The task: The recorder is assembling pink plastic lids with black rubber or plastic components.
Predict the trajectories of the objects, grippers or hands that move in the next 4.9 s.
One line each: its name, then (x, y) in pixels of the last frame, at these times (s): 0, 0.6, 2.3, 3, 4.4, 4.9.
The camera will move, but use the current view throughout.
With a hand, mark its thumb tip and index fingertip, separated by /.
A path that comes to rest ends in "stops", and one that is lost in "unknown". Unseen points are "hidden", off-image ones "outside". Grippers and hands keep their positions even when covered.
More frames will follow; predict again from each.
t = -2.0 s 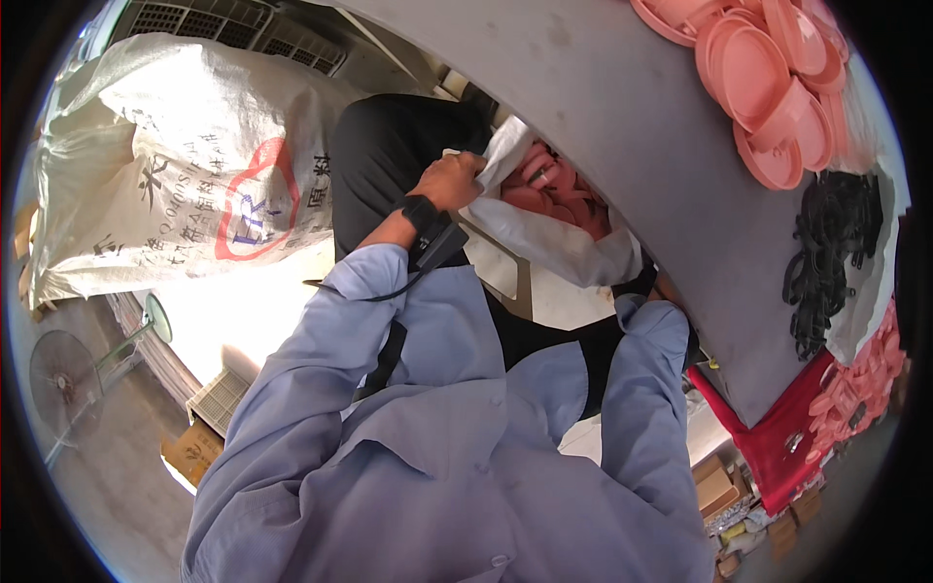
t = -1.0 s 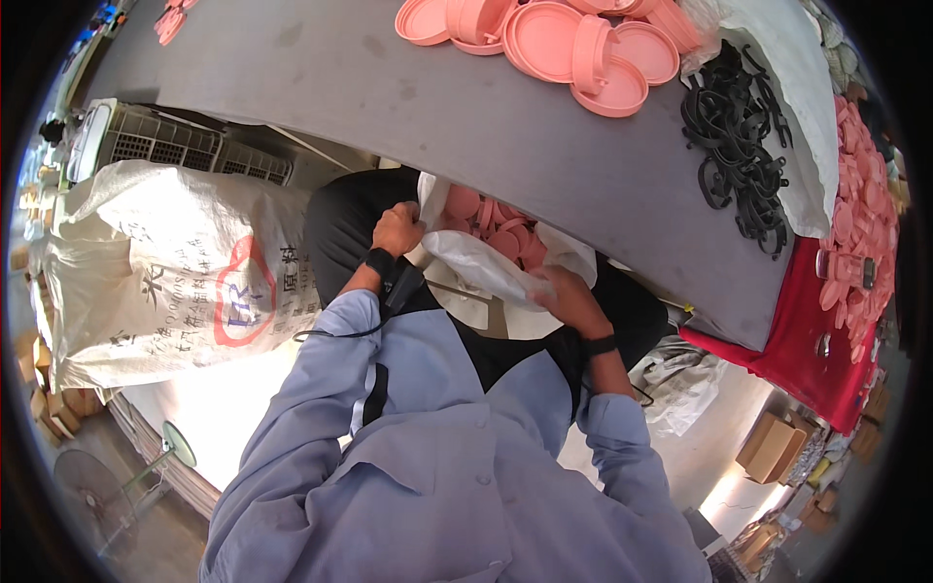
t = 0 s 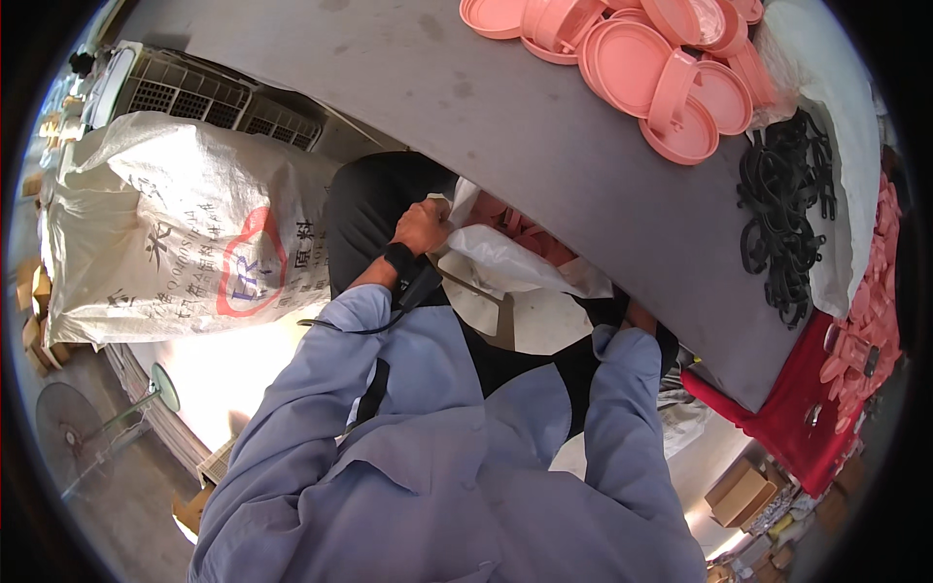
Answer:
small white woven sack: (513, 255) (521, 262) (557, 300) stops
pink plastic lid: (672, 90) (672, 90) (559, 247) (552, 257) (511, 298) (504, 283)
black curved handle: hidden hidden (589, 263) (546, 297) (539, 297) hidden
left hand: (445, 227)/(443, 219) (453, 215)/(448, 210) (565, 232)/(584, 196) (554, 209)/(582, 204) (508, 290)/(525, 270) (512, 289)/(512, 250)
right hand: (541, 257)/(541, 241) (550, 300)/(539, 294) (624, 267)/(638, 224) (558, 312)/(558, 297) (512, 338)/(532, 311) (496, 320)/(510, 291)

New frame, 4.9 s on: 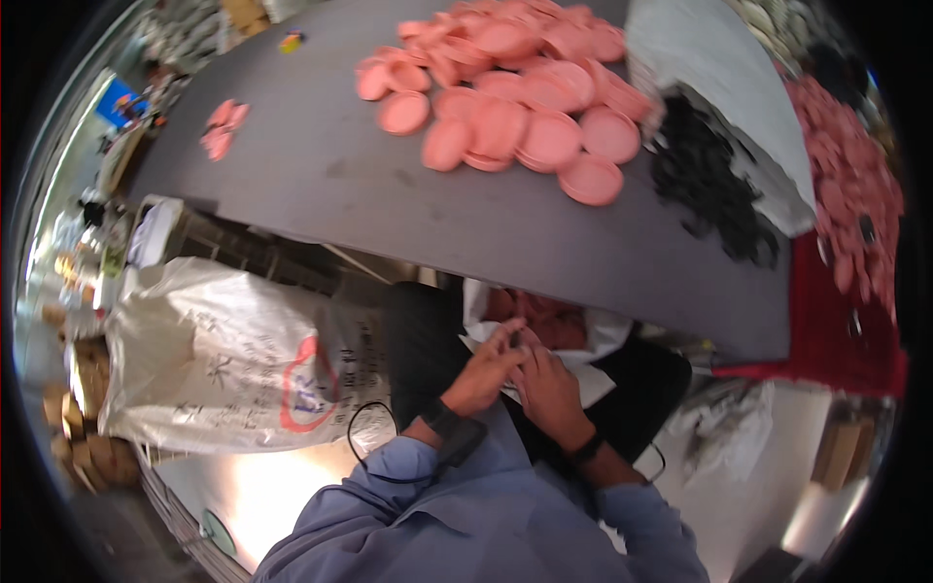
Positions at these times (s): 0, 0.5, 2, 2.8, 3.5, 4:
pink plastic lid: (550, 140) (550, 140) (543, 214) (622, 363) (639, 267) (596, 308)
black curved handle: hidden hidden hidden hidden (740, 257) (635, 316)
black curved handle: hidden hidden (676, 208) (653, 244) (688, 218) (688, 218)
left hand: (523, 348)/(518, 323) (544, 212)/(536, 182) (509, 204)/(518, 192) (607, 354)/(627, 340) (642, 252)/(648, 246) (615, 300)/(620, 268)
right hand: (521, 380)/(525, 352) (572, 355)/(576, 322) (675, 225)/(675, 220) (680, 215)/(677, 215) (757, 241)/(746, 238) (638, 291)/(635, 280)

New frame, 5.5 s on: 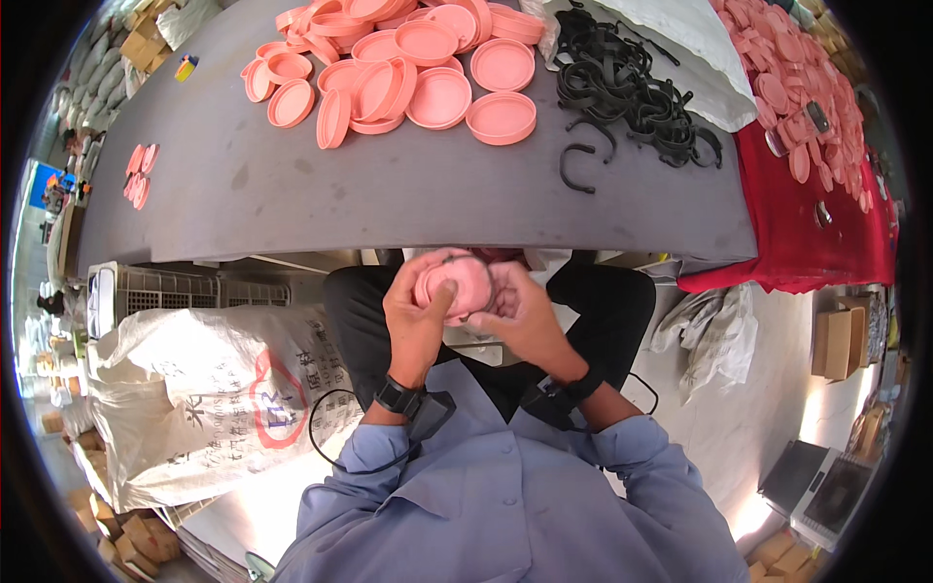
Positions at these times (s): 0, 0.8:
pink plastic lid: (455, 286) (491, 257)
left hand: (454, 282)/(448, 256) (474, 273)/(468, 245)
right hand: (471, 320)/(480, 283) (519, 268)/(517, 247)

